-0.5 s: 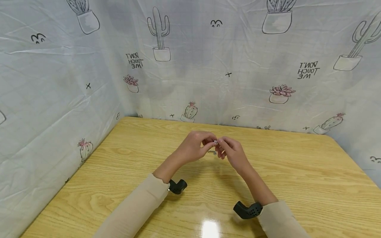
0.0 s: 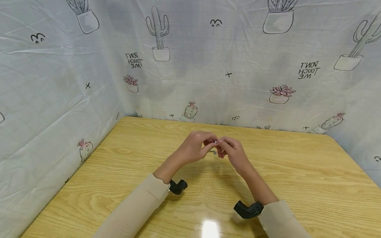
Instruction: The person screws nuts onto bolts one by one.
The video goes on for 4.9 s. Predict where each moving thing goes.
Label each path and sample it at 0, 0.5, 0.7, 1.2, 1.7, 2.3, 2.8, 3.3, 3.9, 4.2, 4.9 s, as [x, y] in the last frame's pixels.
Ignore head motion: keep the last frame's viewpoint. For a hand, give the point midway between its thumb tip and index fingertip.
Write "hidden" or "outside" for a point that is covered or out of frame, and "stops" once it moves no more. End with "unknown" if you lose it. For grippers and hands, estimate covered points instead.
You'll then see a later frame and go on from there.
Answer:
silver bolt: [216, 142] [215, 142] [215, 141] [215, 140] [215, 139] [214, 141] [213, 144] [213, 145] [211, 142] [211, 142] [212, 148]
small silver nut: [217, 142] [215, 142] [215, 141] [213, 140] [211, 138] [210, 141] [209, 144] [209, 145] [208, 141] [207, 142] [205, 145]
left hand: [216, 145] [216, 145] [216, 146] [213, 143] [210, 141] [209, 143] [207, 147] [208, 147] [205, 143] [205, 143] [202, 145]

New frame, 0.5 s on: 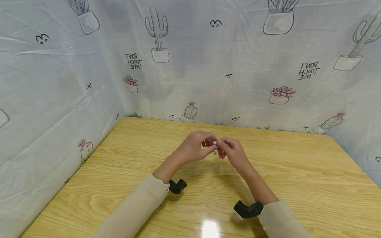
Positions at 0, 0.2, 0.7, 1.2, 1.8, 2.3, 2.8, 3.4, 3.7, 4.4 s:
small silver nut: [215, 143] [216, 143] [213, 141] [211, 139] [210, 142] [209, 145] [210, 145] [208, 142] [207, 143] [205, 146]
left hand: [216, 146] [216, 147] [213, 145] [210, 142] [209, 144] [207, 148] [208, 147] [205, 143] [205, 143] [202, 146]

